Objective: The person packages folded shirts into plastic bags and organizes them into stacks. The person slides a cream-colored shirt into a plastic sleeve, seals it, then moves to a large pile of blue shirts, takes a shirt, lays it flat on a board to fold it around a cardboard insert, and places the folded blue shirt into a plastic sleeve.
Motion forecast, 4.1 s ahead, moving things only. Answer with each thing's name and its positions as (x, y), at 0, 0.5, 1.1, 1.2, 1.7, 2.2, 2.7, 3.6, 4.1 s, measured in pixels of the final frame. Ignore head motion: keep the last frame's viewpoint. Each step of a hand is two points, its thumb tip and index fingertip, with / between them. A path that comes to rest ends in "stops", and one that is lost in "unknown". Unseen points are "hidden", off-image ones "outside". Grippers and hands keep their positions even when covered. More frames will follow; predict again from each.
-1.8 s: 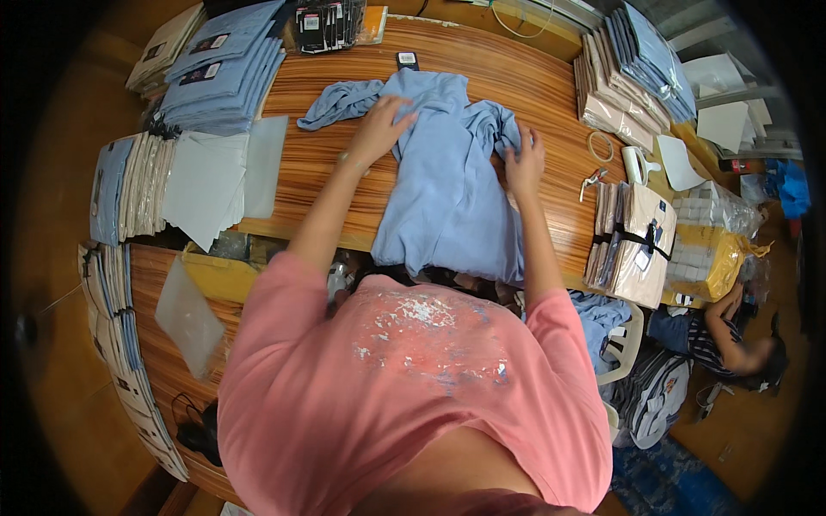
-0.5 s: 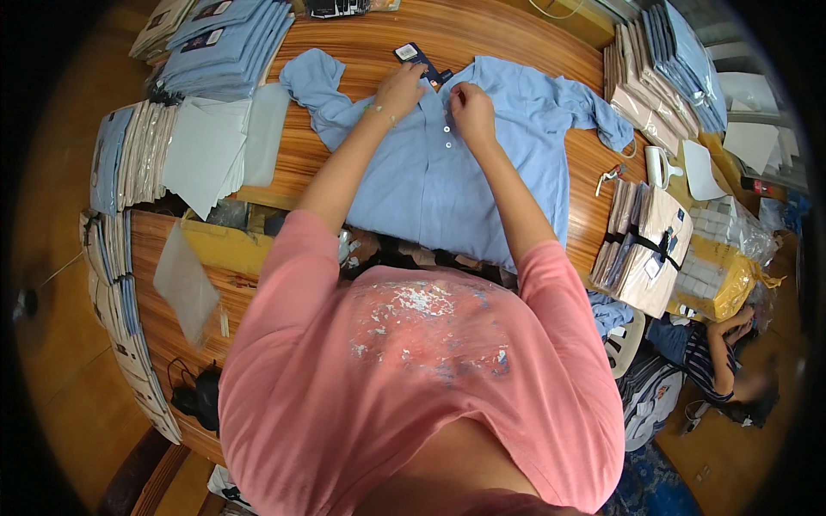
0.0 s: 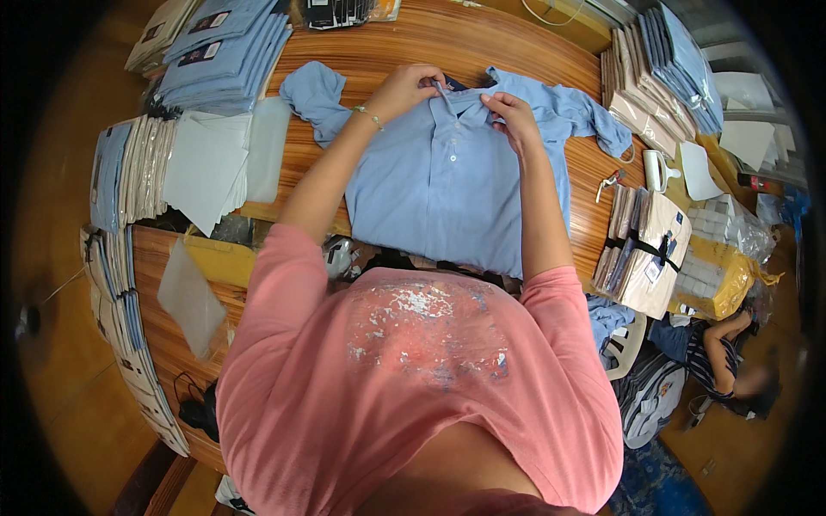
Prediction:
light blue shirt: (454, 178) (464, 184) (451, 167) (467, 153) (456, 171) (448, 163) (448, 168) (496, 151) (614, 281)
left hand: (439, 93)/(441, 85) (469, 114)/(472, 105) (438, 37)/(439, 23) outside (434, 111)/(437, 90) (429, 197)/(427, 184) (432, 214)/(431, 200) (421, 157)/(421, 123) (549, 121)/(555, 112)
right hand: (479, 100)/(486, 105) (496, 111)/(499, 114) (475, 102)/(479, 89) (521, 38)/(529, 20) (511, 117)/(507, 102) (484, 201)/(486, 191) (483, 216)/(485, 205) (646, 102)/(649, 79) (706, 408)/(714, 401)

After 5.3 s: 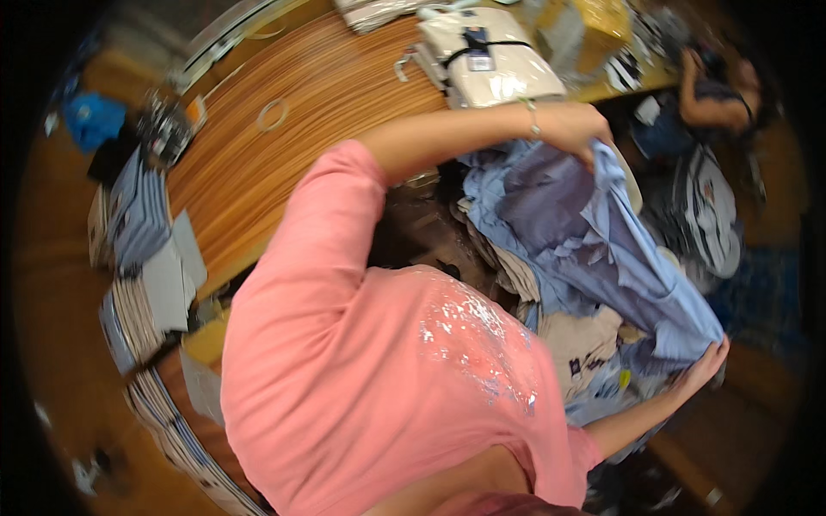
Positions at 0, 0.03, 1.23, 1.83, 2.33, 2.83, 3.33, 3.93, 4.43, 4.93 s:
light blue shirt: (607, 252) (604, 249) (564, 250) (635, 280) (647, 317) (599, 258) (680, 207) (398, 232) (297, 213) (273, 168)
left hand: (593, 168)/(598, 148) (597, 168)/(601, 148) (388, 51)/(391, 44) (568, 281)/(576, 263) (571, 252)/(577, 262) (602, 169)/(631, 155) (558, 185)/(562, 175) (272, 220)/(269, 215) (165, 237)/(165, 226) (133, 147)/(136, 144)
right hand: (712, 341)/(721, 331) (708, 335)/(718, 326) (647, 304)/(649, 297) (745, 305)/(747, 289) (735, 310)/(728, 300) (745, 357)/(749, 347) (662, 323)/(673, 318) (614, 209)/(618, 205) (512, 56)/(502, 46) (445, 14)/(439, 9)

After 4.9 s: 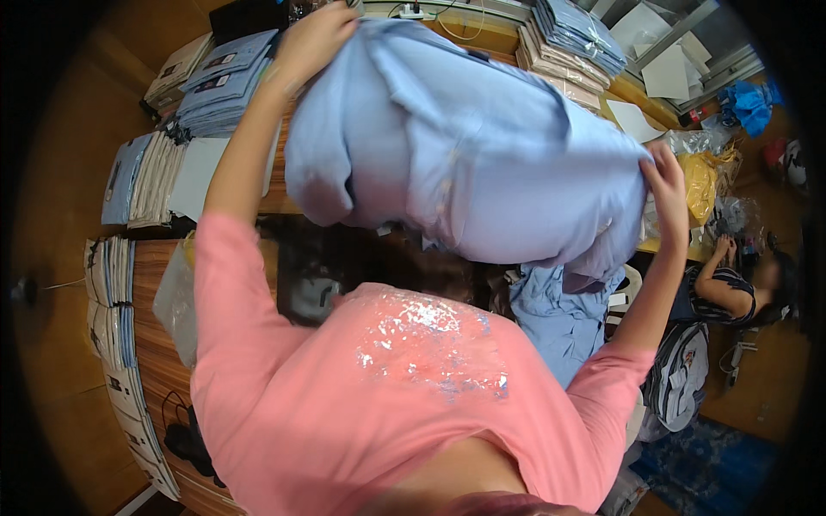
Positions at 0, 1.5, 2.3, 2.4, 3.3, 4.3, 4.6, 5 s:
light blue shirt: (471, 161) (412, 146) (412, 164) (410, 162) (410, 165) (414, 160) stops
left hand: (354, 20)/(353, 19) (336, 202)/(326, 176) (334, 148)/(324, 131) (326, 140)/(317, 125) (328, 149)/(317, 137) (310, 155)/(286, 146) (321, 138)/(322, 137) (312, 160)/(302, 146)
right hand: (643, 162)/(641, 155) (514, 200)/(523, 185) (494, 130)/(501, 115) (501, 135)/(509, 119) (516, 169)/(526, 152) (516, 168)/(525, 152) unknown

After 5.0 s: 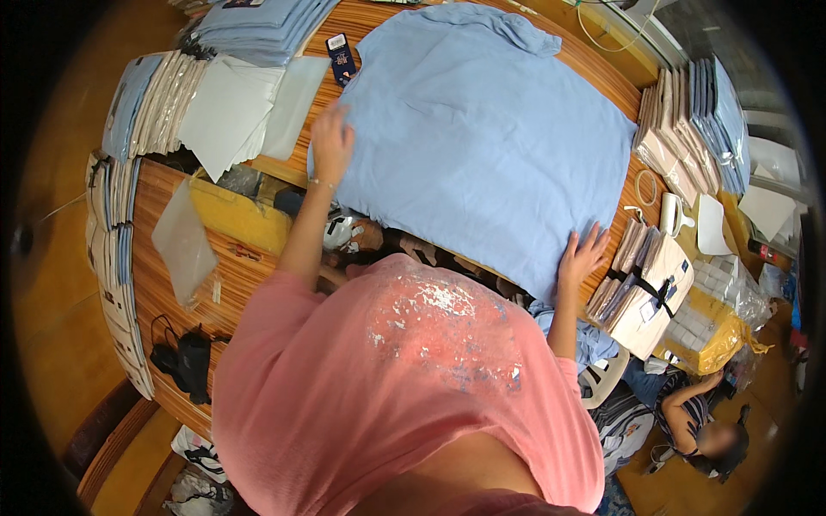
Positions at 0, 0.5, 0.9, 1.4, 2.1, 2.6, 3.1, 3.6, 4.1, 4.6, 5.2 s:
light blue shirt: (478, 144) (468, 147) (479, 153) (479, 153) (479, 153) (479, 153) (486, 155) (486, 150) (502, 132) (481, 127) (479, 129)
cardboard insert sheet: (227, 112) (219, 120) (311, 81) (441, 119) (404, 111) (405, 110) (420, 97) stops
left hand: (353, 126)/(345, 106) (253, 140)/(246, 127) (252, 98)/(255, 91) (350, 89)/(353, 72) (368, 156)/(373, 127) (370, 156)/(371, 127) (360, 202)/(381, 209) (342, 131)/(346, 109) (439, 117)/(437, 107) (384, 68)/(374, 64) (391, 84)/(380, 71)
right hand: (576, 233)/(598, 223) (577, 223)/(601, 212) (407, 99)/(436, 60) (503, 144)/(511, 129) (463, 129)/(475, 119) (455, 126)/(474, 104) (561, 293)/(581, 291) (607, 255)/(616, 244) (622, 225)/(617, 215) (507, 46)/(509, 44) outside/(538, 2)

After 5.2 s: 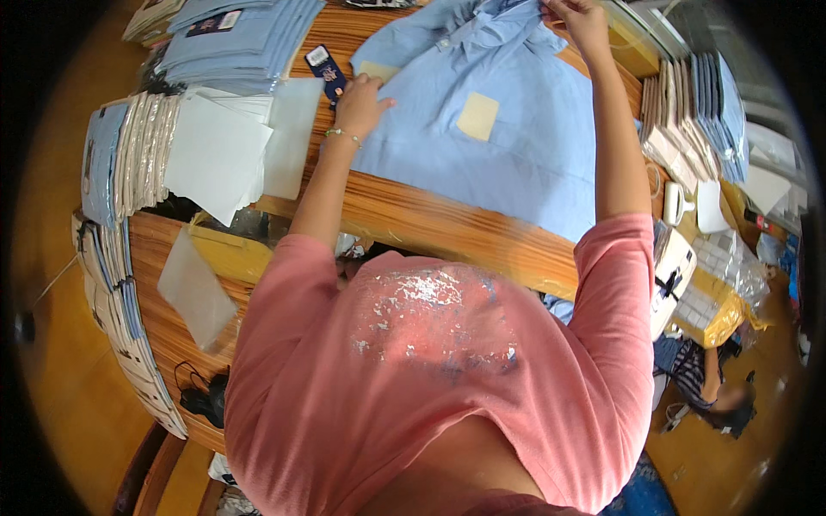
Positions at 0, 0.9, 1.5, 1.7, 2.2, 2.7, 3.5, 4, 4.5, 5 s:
light blue shirt: (484, 135) (503, 144) (493, 174) (491, 181) (499, 210) (462, 188) (464, 206) (479, 206) (489, 206) (494, 212)
cardboard insert sheet: (432, 103) (423, 114) (364, 180) stops
left hand: (393, 101)/(378, 88) (406, 142)/(406, 115) (393, 161)/(397, 133) (430, 55)/(410, 31) (366, 161)/(366, 148) (359, 198)/(365, 183) (444, 173)/(427, 191) (379, 147)/(376, 130) (523, 239)/(534, 235) (517, 243)/(519, 238)
right hand: (548, 3)/(545, 6) (586, 200)/(596, 189) (597, 223)/(613, 210) (627, 157)/(626, 140) (622, 266)/(624, 256) (465, 93)/(435, 73) (534, 280)/(540, 281) (570, 210)/(571, 209) (567, 257)/(572, 252) (579, 257)/(580, 255)

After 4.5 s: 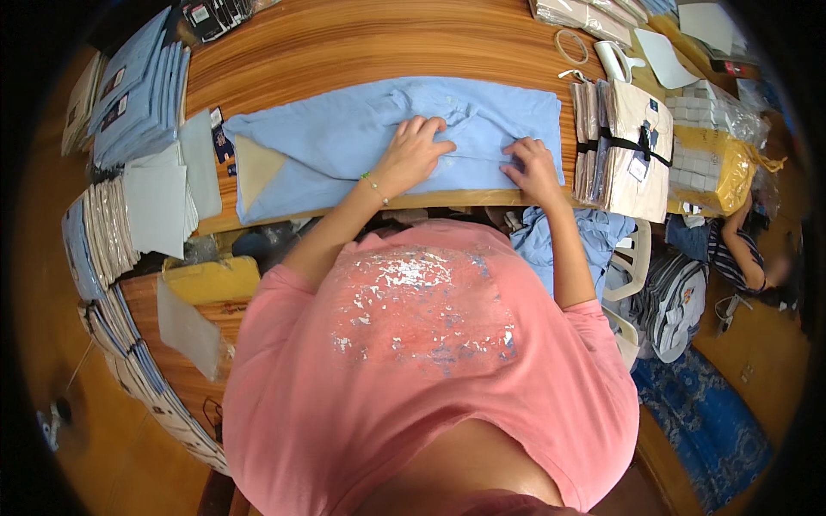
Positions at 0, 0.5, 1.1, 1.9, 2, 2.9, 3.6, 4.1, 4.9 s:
light blue shirt: (400, 142) (408, 144) (416, 141) (409, 144) (408, 144) (370, 146) (355, 144) stops
cardboard insert sheet: (258, 168) (258, 168) (258, 168) (258, 168) (258, 168) (258, 168) (258, 168) (297, 113) (297, 110)
left hand: (440, 156)/(449, 147) (433, 162)/(432, 157) (444, 175)/(444, 163) (465, 144)/(463, 117) (457, 136)/(460, 120) (476, 137)/(478, 109) (471, 178)/(451, 147) (284, 155)/(293, 143) (280, 153)/(281, 150)
right hand: (510, 160)/(514, 152) (524, 155)/(524, 152) (555, 112)/(563, 107) (532, 139)/(539, 110) (523, 141)/(531, 104) (489, 137)/(491, 133) (481, 108)/(453, 105) (349, 79)/(352, 74) (345, 83)/(361, 87)

